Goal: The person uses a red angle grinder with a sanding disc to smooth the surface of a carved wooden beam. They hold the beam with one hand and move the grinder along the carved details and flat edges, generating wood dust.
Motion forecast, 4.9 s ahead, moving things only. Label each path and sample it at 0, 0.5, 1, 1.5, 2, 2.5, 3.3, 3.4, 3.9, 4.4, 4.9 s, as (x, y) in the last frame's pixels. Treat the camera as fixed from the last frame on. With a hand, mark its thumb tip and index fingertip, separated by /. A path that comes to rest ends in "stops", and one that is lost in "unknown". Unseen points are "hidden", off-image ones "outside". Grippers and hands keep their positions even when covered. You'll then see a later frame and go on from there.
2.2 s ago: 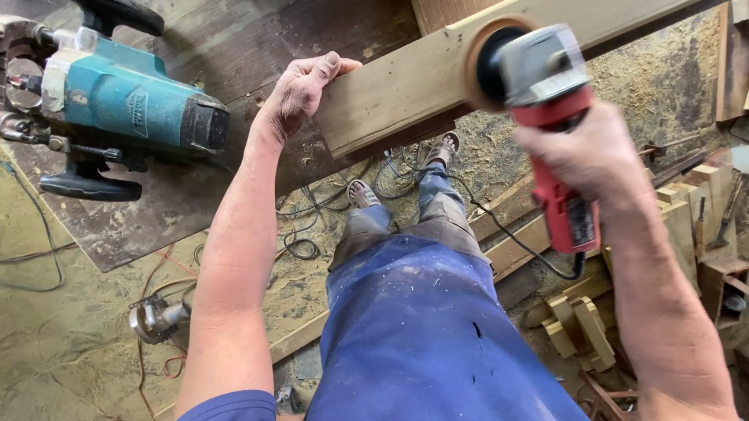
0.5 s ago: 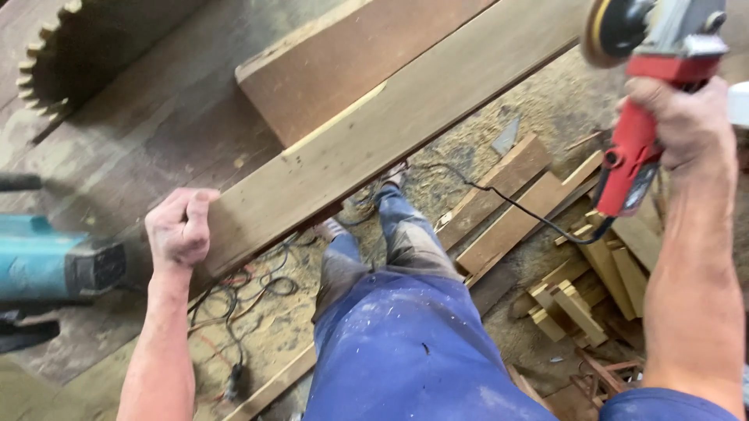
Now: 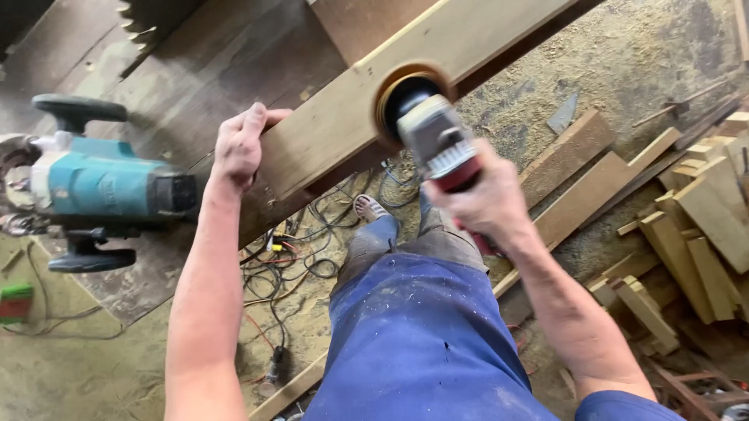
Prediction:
red angle grinder with sanding disc: (451, 170) (349, 235) (534, 132) outside (527, 115) (346, 225) outside outside (480, 147) (343, 236) (494, 145)
carved wooden beam: (451, 53) (431, 61) (439, 52) (463, 45) (428, 69) (426, 61) (462, 42) (463, 41) (423, 69) (421, 61) (435, 23)
left hand: (259, 105)/(289, 114) (259, 101)/(279, 110) (262, 113)/(275, 125) (257, 130)/(274, 138) (270, 122)/(291, 121) (270, 106)/(287, 114) (261, 131)/(278, 137) (260, 138)/(279, 138) (267, 113)/(284, 122) (267, 107)/(273, 120) (247, 116)/(260, 129)
right hand: (418, 191)/(445, 168) (343, 261)/(362, 225) (500, 148)/(527, 127) outside (495, 139)/(512, 100) (346, 257)/(366, 219) outside outside (442, 170)/(473, 141) (340, 258)/(351, 224) (467, 161)/(495, 130)

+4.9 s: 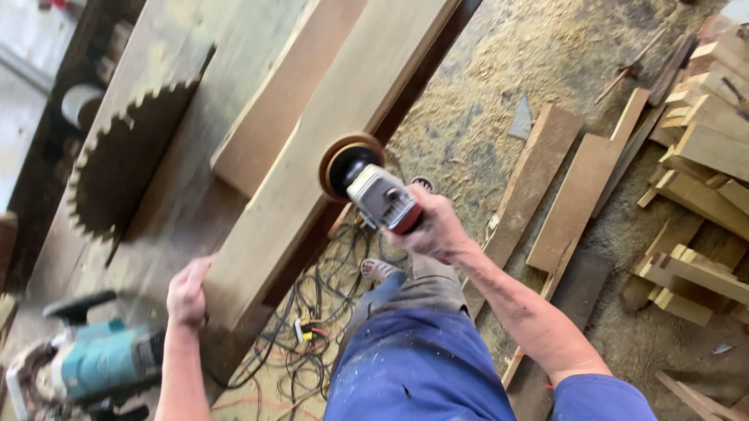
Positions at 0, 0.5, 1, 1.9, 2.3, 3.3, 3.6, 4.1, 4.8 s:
red angle grinder with sanding disc: (398, 214) (531, 51) (412, 197) (531, 2) (433, 127) (375, 302) (525, 271) (406, 252) (258, 334)
carved wooden beam: (334, 123) (355, 138) (337, 146) (353, 129) (352, 133) (319, 167) (336, 153) (337, 160) (323, 163)
left hand: (203, 259)/(219, 264) (204, 281)/(218, 276) (208, 263)/(221, 268) (213, 275)/(230, 272) (213, 262)/(235, 259) (277, 300)/(189, 284) (223, 320)/(205, 292) (191, 321)/(207, 290) (207, 306)/(213, 289)
right hand: (382, 235)/(392, 202) (502, 65)/(502, 52) (394, 226)/(404, 196) (506, 36)/(513, 26) (415, 160)/(426, 141) (355, 336)/(370, 295) (489, 290)/(508, 261) (386, 279)/(394, 252) (257, 371)/(272, 322)

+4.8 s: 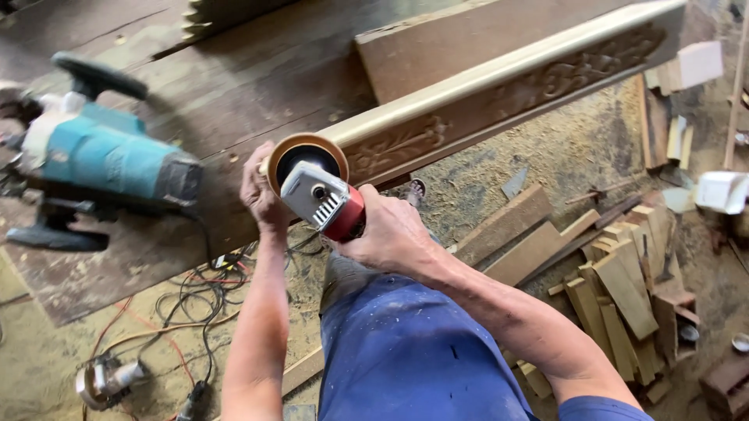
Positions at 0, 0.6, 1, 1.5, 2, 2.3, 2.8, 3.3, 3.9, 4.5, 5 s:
red angle grinder with sanding disc: (344, 216) (487, 149) (333, 200) (429, 177) (636, 96) (712, 80) (665, 102) (718, 78) (590, 101) (331, 200) (575, 96)
carved wooden beam: (474, 105) (474, 96) (472, 101) (477, 107) (471, 114) (461, 112) (458, 113) (467, 102) (492, 94) (480, 108) (486, 108)
left hand: (263, 164)/(273, 151) (261, 161)/(271, 144) (276, 161)/(274, 144) (263, 166)/(265, 147) (262, 161)/(256, 157) (251, 171)/(248, 164) (249, 172)/(243, 167) (252, 178)/(251, 170) (243, 176)/(267, 149) (275, 170)/(271, 152) (267, 176)/(260, 159)
right hand: (331, 249)/(357, 213) (452, 167)/(473, 159) (313, 238)/(340, 204) (399, 210)/(427, 185) (607, 117)/(609, 108) (683, 87)/(681, 81) (643, 112)/(643, 102) (689, 85)/(694, 71) (560, 127)/(566, 120) (321, 242)/(340, 216) (531, 122)/(548, 116)

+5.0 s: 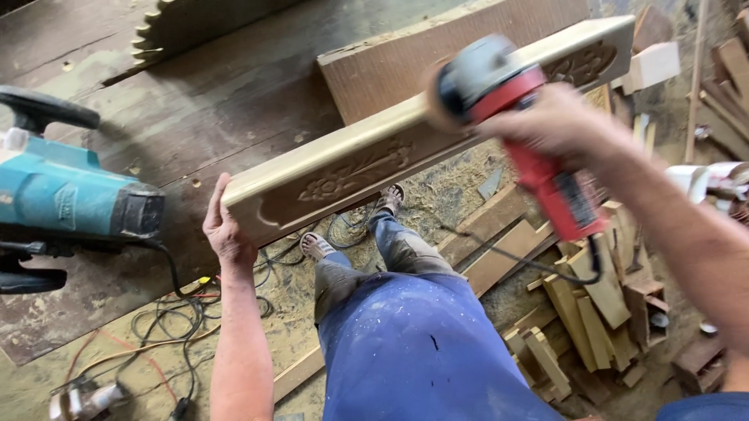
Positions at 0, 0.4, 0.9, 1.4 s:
red angle grinder with sanding disc: (521, 117) (684, 116) (521, 239) (342, 270)
carved wooden beam: (445, 123) (454, 121) (455, 159) (455, 159)
left hand: (228, 197)/(222, 178) (220, 210)/(212, 198) (433, 337)/(441, 290) (339, 355)/(322, 285)
right hand: (481, 142)/(499, 135) (675, 89)/(677, 90) (526, 247)/(496, 215) (319, 322)/(312, 302)

